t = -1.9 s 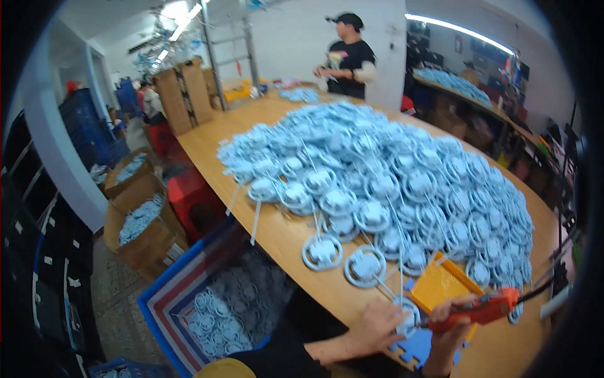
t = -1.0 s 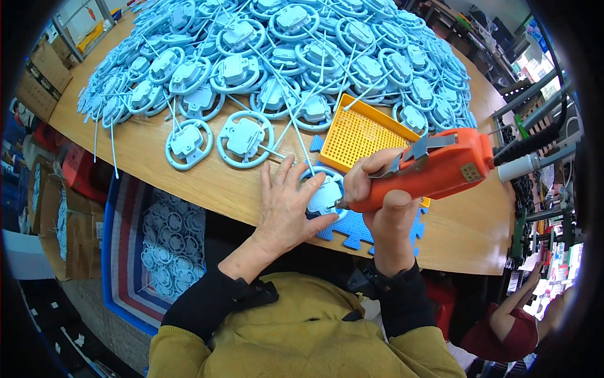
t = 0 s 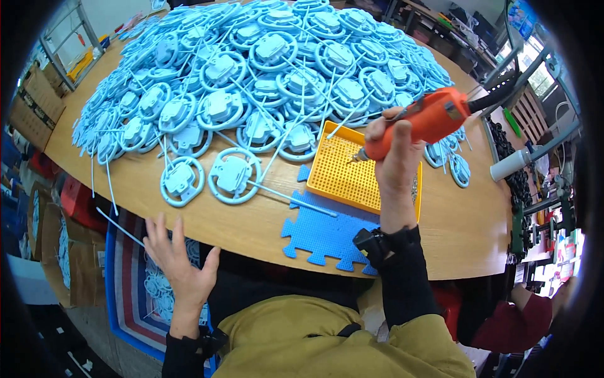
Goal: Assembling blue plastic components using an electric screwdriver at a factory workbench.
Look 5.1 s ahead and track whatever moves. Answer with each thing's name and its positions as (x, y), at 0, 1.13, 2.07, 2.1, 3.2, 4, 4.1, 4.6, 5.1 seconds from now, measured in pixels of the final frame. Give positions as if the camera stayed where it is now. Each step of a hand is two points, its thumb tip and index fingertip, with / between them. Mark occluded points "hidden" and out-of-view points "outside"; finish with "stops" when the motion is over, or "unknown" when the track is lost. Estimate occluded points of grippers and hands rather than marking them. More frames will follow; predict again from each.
orange electric screwdriver: (420, 123) (433, 134) (378, 161) (376, 160) (426, 150) (414, 150) (404, 146) (407, 136) (429, 136)
light blue plastic wheel with stem: (234, 175) (313, 217) (314, 229) (313, 228) hidden hidden hidden hidden hidden
light blue plastic wheel with stem: (181, 180) (181, 180) (181, 180) (181, 180) (204, 179) (295, 230) (293, 229) (322, 232) (317, 222)
left hand: (209, 250)/(177, 218) (301, 235)/(314, 201) (306, 240)/(314, 207) (306, 240)/(314, 207) (210, 182)/(192, 168) (297, 242)/(280, 218) (292, 244)/(276, 217) (317, 249)/(311, 213) (320, 244)/(309, 206)
right hand: (402, 123)/(391, 113) (451, 138)/(405, 111) (343, 186)/(331, 165) (341, 186)/(330, 165) (419, 163)/(395, 146) (396, 164)/(388, 141) (381, 162)/(377, 144) (382, 158)/(378, 148) (395, 131)/(398, 125)

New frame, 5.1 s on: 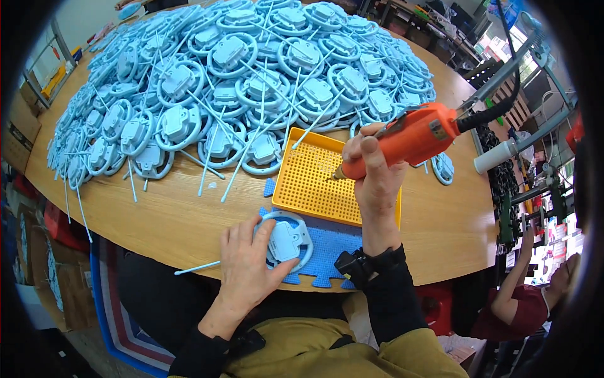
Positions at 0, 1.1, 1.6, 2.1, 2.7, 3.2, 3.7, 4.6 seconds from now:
orange electric screwdriver: (406, 140) hidden (416, 166) (370, 196) (423, 197) (432, 193) (407, 178) (382, 155)
light blue plastic wheel with stem: (284, 242) (281, 235) (288, 238) (284, 238) (250, 246) (94, 316) hidden hidden
left hand: (291, 262)/(275, 224) (291, 261)/(272, 220) (297, 254)/(280, 218) (298, 253)/(278, 220) (264, 252)/(239, 218) (101, 314)/(80, 309) (181, 262)/(174, 256) (229, 257)/(230, 247)

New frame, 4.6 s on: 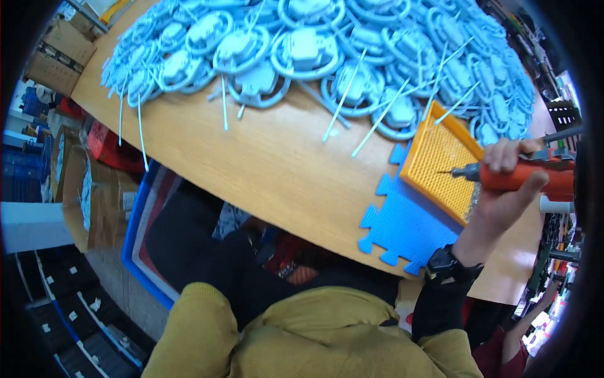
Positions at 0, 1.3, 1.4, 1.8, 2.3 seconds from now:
orange electric screwdriver: (524, 177) (516, 160) (520, 159) (519, 145) (533, 165)
light blue plastic wheel with stem: (306, 53) (321, 73) (324, 79) (384, 217) (398, 227)
left hand: (298, 210)/(300, 199) (323, 103)/(318, 49) (324, 113)/(323, 57) (353, 248)/(394, 207) (382, 266)/(400, 209)
right hand: (546, 188)/(521, 139) (508, 154)/(492, 147) (512, 157)/(495, 147) (502, 135)/(494, 120) (518, 155)/(509, 139)

